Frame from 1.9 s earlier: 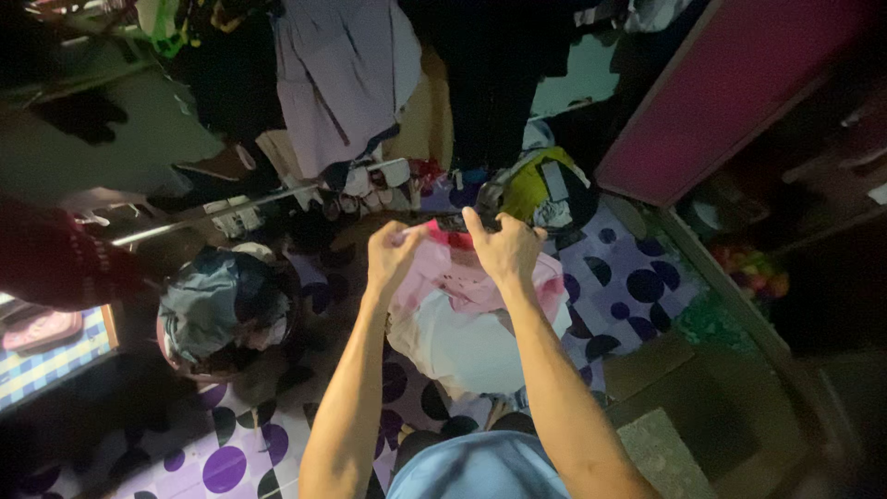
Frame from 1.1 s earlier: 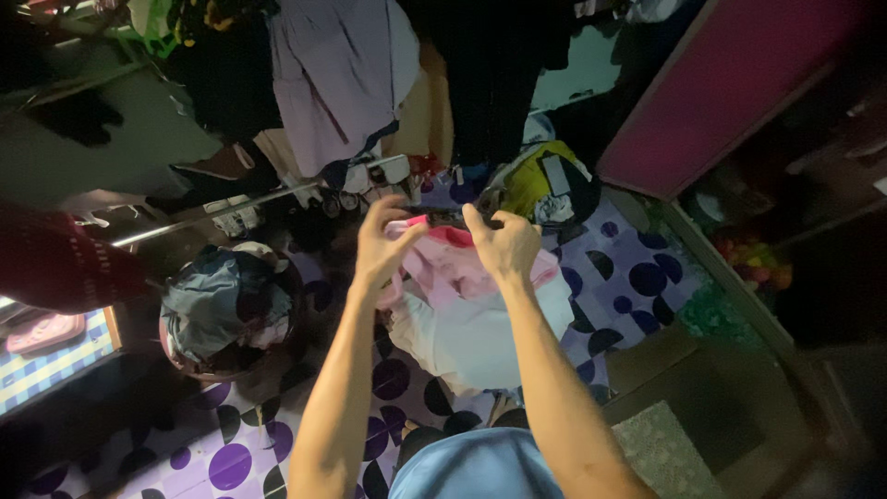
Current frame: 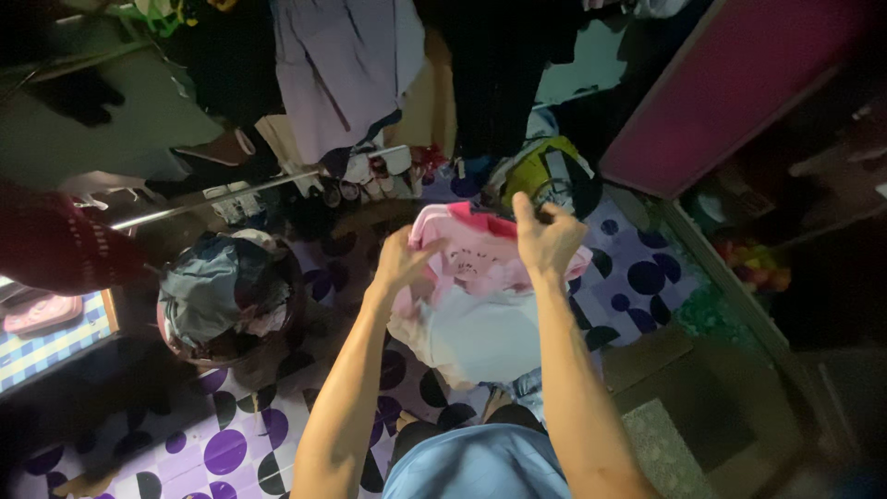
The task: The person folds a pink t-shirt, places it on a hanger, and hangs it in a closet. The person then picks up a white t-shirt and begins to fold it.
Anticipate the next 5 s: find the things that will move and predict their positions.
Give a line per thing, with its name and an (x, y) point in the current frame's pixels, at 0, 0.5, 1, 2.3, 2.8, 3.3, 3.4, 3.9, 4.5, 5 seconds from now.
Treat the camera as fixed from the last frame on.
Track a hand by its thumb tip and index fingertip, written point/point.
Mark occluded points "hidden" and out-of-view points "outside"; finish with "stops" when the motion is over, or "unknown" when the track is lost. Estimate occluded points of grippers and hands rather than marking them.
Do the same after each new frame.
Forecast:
black clothes hanger: (541, 215) (548, 214) (543, 214) (570, 208) (534, 221) (565, 208) (569, 206) (540, 215) (538, 217) (540, 210)
left hand: (441, 243)/(433, 235) (383, 273)/(380, 264) (454, 230)/(444, 227) (405, 319)/(391, 315) (432, 252)/(411, 215) (421, 317)/(408, 307) (398, 329)/(384, 326) (422, 213)/(434, 212) (397, 321)/(382, 314) (445, 253)/(438, 255)
right hand: (519, 197)/(531, 225) (527, 196)/(540, 226) (522, 195)/(538, 223) (552, 186)/(556, 212) (507, 205)/(529, 237) (544, 188)/(555, 224) (549, 186)/(556, 222) (517, 197)/(533, 230) (509, 207)/(531, 228) (519, 194)/(536, 221)

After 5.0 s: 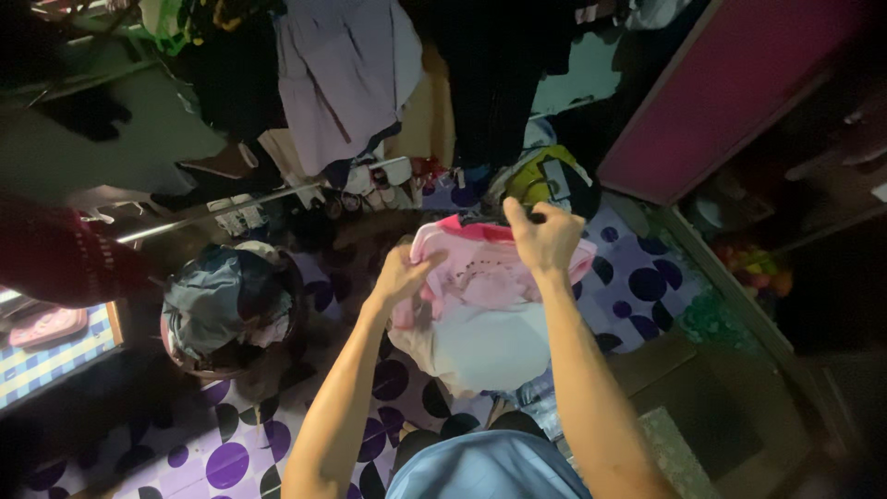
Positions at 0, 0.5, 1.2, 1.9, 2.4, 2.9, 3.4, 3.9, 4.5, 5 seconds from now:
pink t-shirt: (482, 266) (491, 254) (498, 255) (480, 253) (476, 254) (445, 232) (462, 263) (460, 270) (467, 253) (474, 251)
black clothes hanger: (532, 215) (558, 207) (564, 205) (537, 211) (548, 206) (500, 212) (485, 232) (494, 249) (531, 242) (523, 244)
left hand: (441, 260)/(435, 262) (391, 332)/(362, 299) (439, 268)/(424, 275) (440, 247)/(416, 201) (395, 300)/(378, 296) (372, 215)/(368, 207) (455, 231)/(440, 212) (409, 217)/(405, 205) (420, 296)/(419, 299) (445, 221)/(454, 230)
right hand: (511, 200)/(529, 226) (534, 192)/(553, 226) (542, 186)/(559, 221) (510, 195)/(532, 226) (523, 188)/(540, 222) (478, 222)/(499, 229) (479, 245)/(490, 255) (484, 256)/(494, 269) (515, 244)/(523, 260) (505, 246)/(516, 264)

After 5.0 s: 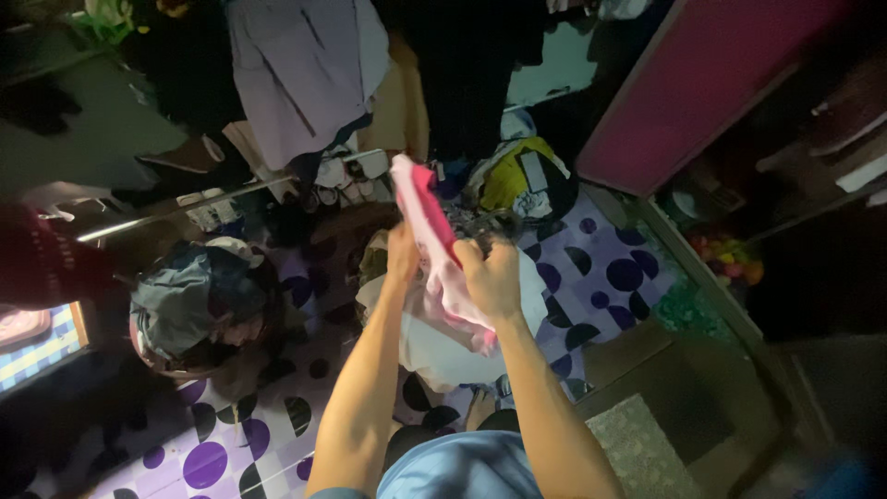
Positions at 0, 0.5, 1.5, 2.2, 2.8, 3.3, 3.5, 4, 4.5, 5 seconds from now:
pink t-shirt: (438, 249) (436, 250) (421, 251) (422, 253) (435, 248) (422, 263) (406, 257) (412, 252) (411, 262) (424, 260)
black clothes hanger: (481, 243) (478, 239) (466, 241) (465, 245) (475, 234) (480, 246) (468, 244) (451, 248) (450, 252) (464, 254)
left hand: (412, 218)/(423, 227) (381, 223)/(385, 222) (366, 233)/(364, 226) (432, 286)/(432, 273) (421, 233)/(423, 243) (370, 307)/(366, 302) (354, 252)/(345, 246) (439, 264)/(438, 262) (377, 213)/(387, 204) (416, 284)/(417, 287)
right hand: (463, 245)/(474, 263) (453, 250)/(473, 265) (447, 244)/(459, 263) (449, 248)/(460, 266) (454, 238)/(460, 256) (457, 247)/(474, 271) (444, 248)/(460, 271) (428, 258)/(438, 279) (429, 257)/(445, 275) (441, 253)/(453, 275)

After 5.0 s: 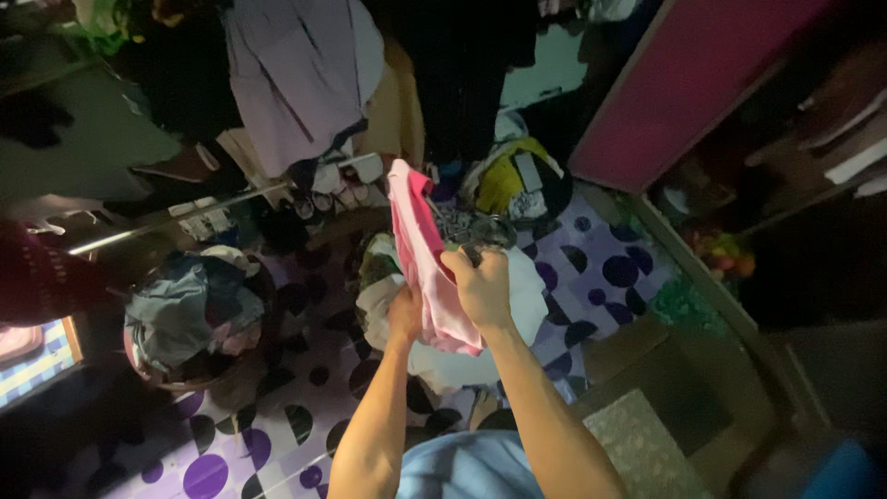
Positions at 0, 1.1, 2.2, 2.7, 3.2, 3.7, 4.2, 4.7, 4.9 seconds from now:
pink t-shirt: (427, 261) (420, 260) (424, 254) (427, 237) (440, 254) (424, 239) (449, 251) (425, 238) (445, 230)
black clothes hanger: (471, 254) (456, 253) (489, 239) (468, 245) (503, 237) (469, 242) (507, 237) (472, 243) (494, 237)
left hand: (417, 285)/(417, 288) (436, 311)/(423, 284) (387, 333)/(373, 338) (413, 216)/(425, 210) (394, 355)/(383, 357) (394, 208)/(393, 195) (426, 340)/(408, 333) (389, 229)/(392, 221) (449, 246)/(450, 234)
right hand: (449, 253)/(461, 275) (439, 256)/(450, 274) (469, 240)/(476, 260) (446, 250)/(458, 272) (480, 239)/(485, 256) (447, 247)/(458, 268) (484, 235)/(490, 255) (450, 248)/(457, 265) (469, 237)/(474, 256)

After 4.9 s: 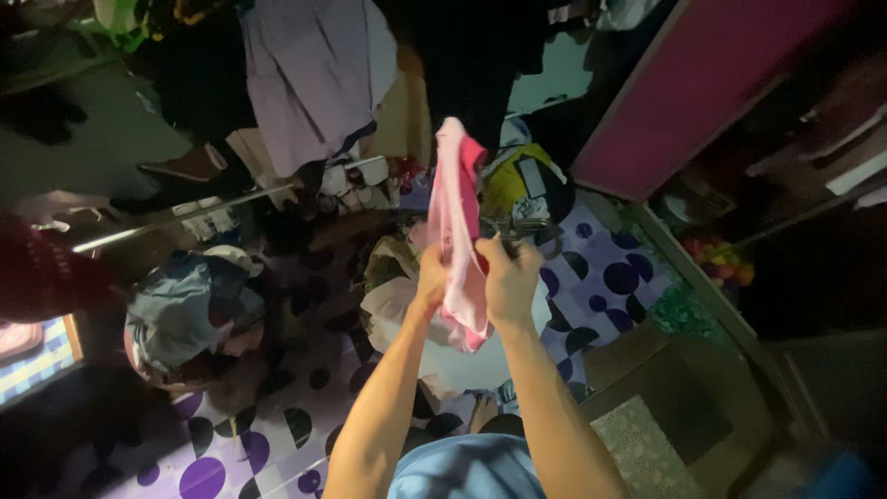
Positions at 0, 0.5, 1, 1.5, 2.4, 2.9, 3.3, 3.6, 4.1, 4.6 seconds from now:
pink t-shirt: (457, 236) (447, 259) (467, 233) (440, 262) (448, 270) (442, 257) (469, 242) (482, 275) (470, 277) (477, 267)
black clothes hanger: (509, 243) (517, 248) (516, 242) (510, 246) (515, 250) (498, 241) (496, 236) (479, 241) (477, 232) (481, 211)
left hand: (459, 252)/(459, 240) (390, 316)/(368, 320) (463, 262)/(461, 256) (374, 307)/(361, 306) (412, 326)/(401, 320) (369, 316)/(357, 312) (472, 282)/(458, 267) (459, 267)/(456, 253) (430, 252)/(437, 238) (435, 224)/(435, 208)
right hand: (484, 242)/(489, 262) (494, 249)/(497, 264) (492, 243)/(494, 257) (487, 250)/(493, 269) (495, 253)/(498, 266) (503, 235)/(505, 266) (483, 238)/(473, 243) (493, 243)/(484, 236) (525, 231)/(523, 219) (528, 219)/(524, 208)

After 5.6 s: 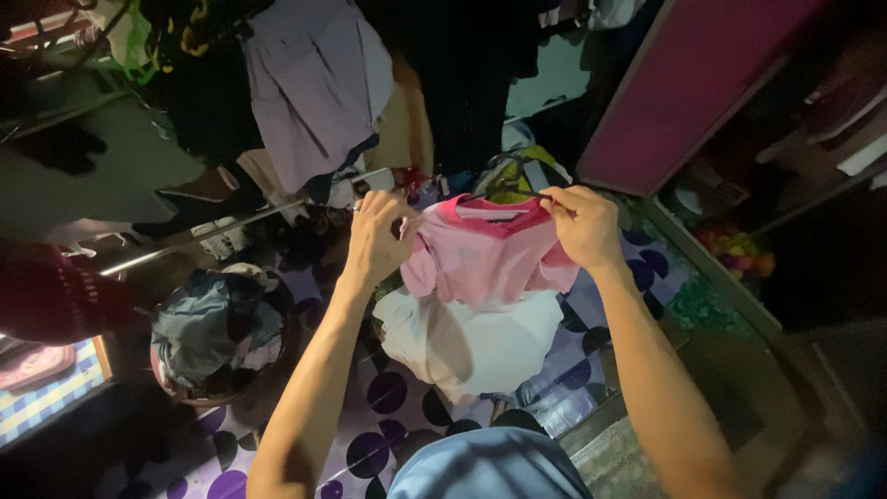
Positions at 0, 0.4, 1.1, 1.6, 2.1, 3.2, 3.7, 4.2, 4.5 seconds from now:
pink t-shirt: (485, 252) (482, 250) (466, 246) (470, 258) (470, 255) (505, 267) (541, 293) (606, 338) (685, 364)
black clothes hanger: (496, 198) (484, 192) (463, 186) (473, 208) (473, 201) (523, 182) (582, 224) (673, 278) (765, 305)
left hand: (419, 223)/(413, 208) (433, 207)/(433, 196) (411, 202)/(414, 191) (425, 219)/(427, 212) (424, 217)/(425, 209) (455, 205)/(450, 193) (498, 226)/(500, 214) (584, 251)/(594, 240) (678, 275)/(688, 264)
right hand: (543, 202)/(543, 192) (544, 211)/(545, 193) (544, 223)/(554, 205) (534, 225)/(528, 210) (535, 215)/(537, 184) (583, 214)/(592, 211) (620, 268)/(632, 255) (704, 323)/(728, 320) (800, 362)/(822, 356)

